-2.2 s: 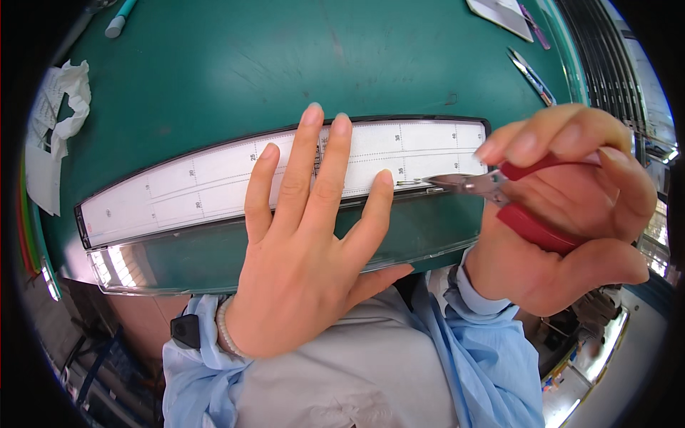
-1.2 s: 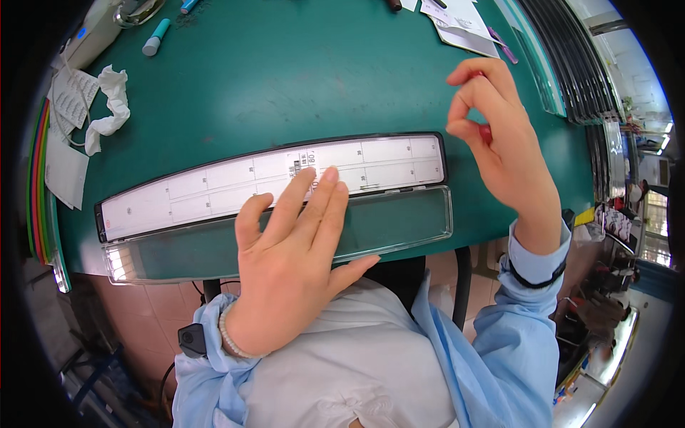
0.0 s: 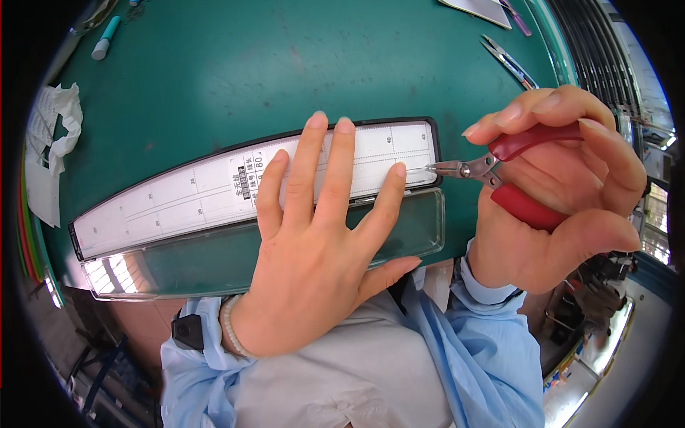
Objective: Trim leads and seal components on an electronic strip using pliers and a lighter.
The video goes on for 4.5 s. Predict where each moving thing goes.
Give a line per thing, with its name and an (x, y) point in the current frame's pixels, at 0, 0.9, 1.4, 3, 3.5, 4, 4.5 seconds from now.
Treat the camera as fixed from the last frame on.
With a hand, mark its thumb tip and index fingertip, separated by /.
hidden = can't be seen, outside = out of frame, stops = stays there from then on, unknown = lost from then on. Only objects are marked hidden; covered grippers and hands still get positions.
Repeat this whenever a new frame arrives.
red-handled needle-nose pliers: (501, 173) (499, 196) (496, 190) (530, 158) stops
long black case with white card and clear lid: (262, 203) (264, 205) (265, 207) (236, 140) stops
thin clear fishing line with hooks: hidden hidden hidden hidden hidden (572, 217) (499, 425)
right hand: (630, 279)/(607, 118) (627, 311)/(622, 164) (630, 294)/(622, 156) (574, 229)/(581, 225) (554, 222)/(556, 224) (563, 216)/(563, 224) unknown

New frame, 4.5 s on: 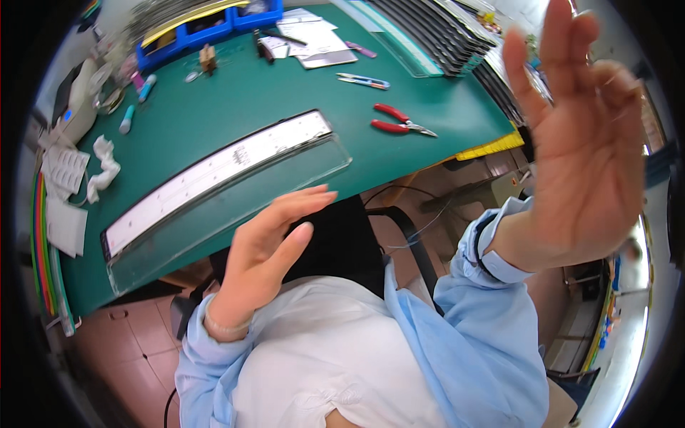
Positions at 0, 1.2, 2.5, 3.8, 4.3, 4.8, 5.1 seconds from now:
long black case with white card and clear lid: (223, 190) (223, 190) (223, 190) (237, 204) (228, 206) (219, 208) (214, 211)
thin clear fishing line with hooks: (428, 225) (387, 181) (184, 238) (147, 251) stops
left hand: (306, 232)/(327, 204) (307, 210)/(347, 212) (178, 244)/(194, 248) (155, 268)/(141, 264) stops
right hand: (619, 119)/(614, 110) outside (198, 231)/(189, 235) (154, 235)/(151, 236) (157, 233)/(154, 236) stops

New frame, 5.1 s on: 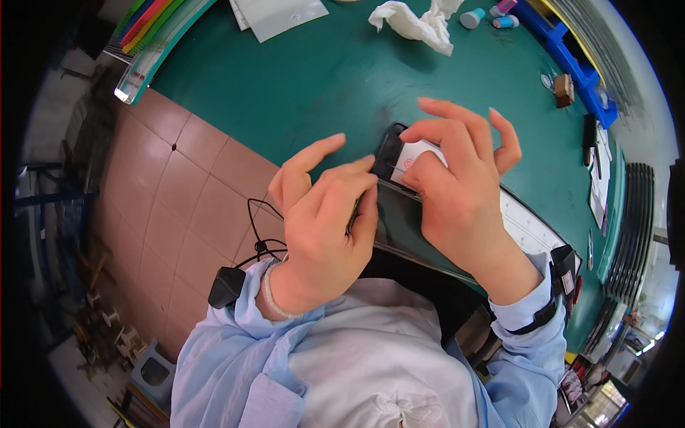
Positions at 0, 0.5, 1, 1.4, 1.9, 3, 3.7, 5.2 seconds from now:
red-handled needle-nose pliers: (578, 291) (578, 291) (578, 291) (578, 291) (578, 291) (605, 292) (579, 276) (572, 285)
long black case with white card and clear lid: (464, 214) (454, 216) (446, 216) (447, 216) (501, 234) (483, 236) stops
left hand: (363, 193)/(374, 181) (287, 147)/(326, 127) (271, 131)/(303, 121) (269, 124)/(301, 116) (497, 256)/(527, 237) (491, 304)/(530, 255) (488, 310)/(530, 258) (488, 310)/(529, 260)
right hand: (423, 177)/(424, 178) (585, 206)/(590, 196) (555, 189)/(559, 189) (564, 189)/(569, 190) (542, 255)/(549, 255) (604, 287)/(632, 262) (614, 328)/(621, 263) (611, 337)/(623, 277)

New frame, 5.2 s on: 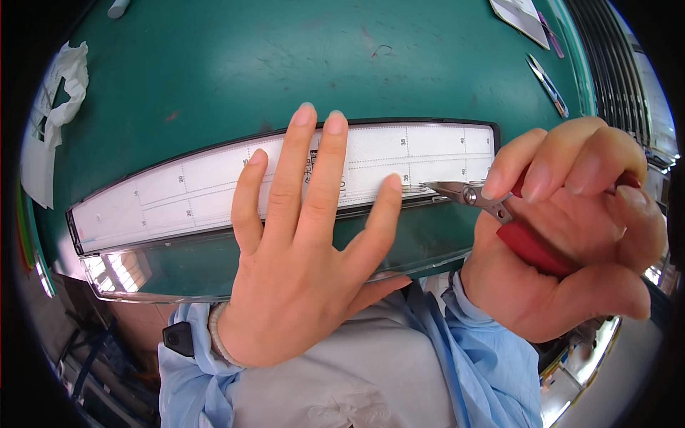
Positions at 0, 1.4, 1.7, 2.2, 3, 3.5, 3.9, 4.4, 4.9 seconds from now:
red-handled needle-nose pliers: (507, 210) (507, 210) (506, 203) (508, 206) (512, 217) (604, 193) (422, 33) (502, 152) (488, 126)
long black case with white card and clear lid: (284, 205) (285, 205) (286, 203) (287, 204) (276, 208) (269, 210) (249, 207) (243, 218) (266, 207)
right hand: (626, 345)/(660, 201) (630, 344)/(658, 201) (640, 324)/(657, 188) (636, 335)/(663, 194) (628, 347)/(659, 227) (670, 252)/(662, 149) (391, 52)/(393, 39) (489, 129)/(496, 125) (474, 157)/(474, 153)

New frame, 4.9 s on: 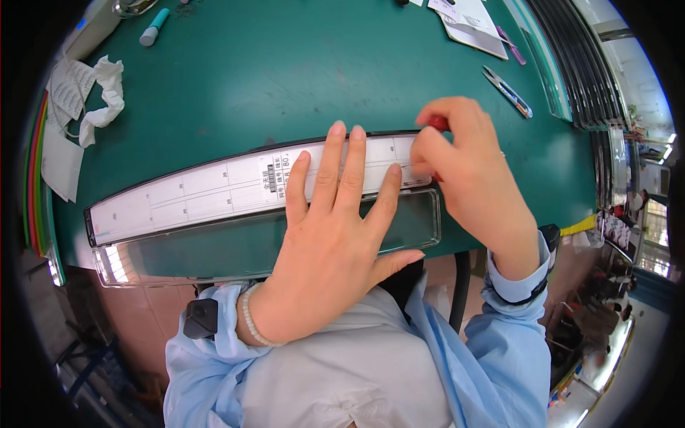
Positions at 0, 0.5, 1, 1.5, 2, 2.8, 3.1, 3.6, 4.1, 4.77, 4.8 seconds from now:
red-handled needle-nose pliers: (439, 128) (486, 162) (483, 165) (482, 163) (475, 172) (475, 174) (475, 170) (480, 177) (481, 179) stops
long black case with white card and clear lid: (268, 207) (282, 203) (285, 202) (288, 201) (288, 202) (291, 201) (291, 200) (293, 201) (294, 201) hidden hidden
right hand: (438, 160)/(434, 154) (607, 244)/(567, 121) (614, 252)/(580, 116) (614, 251)/(576, 115) (611, 259)/(569, 122) (608, 260)/(562, 127) (608, 253)/(559, 121) (612, 261)/(569, 119) (613, 254)/(566, 125) (615, 256)/(573, 136) (615, 257)/(571, 136)

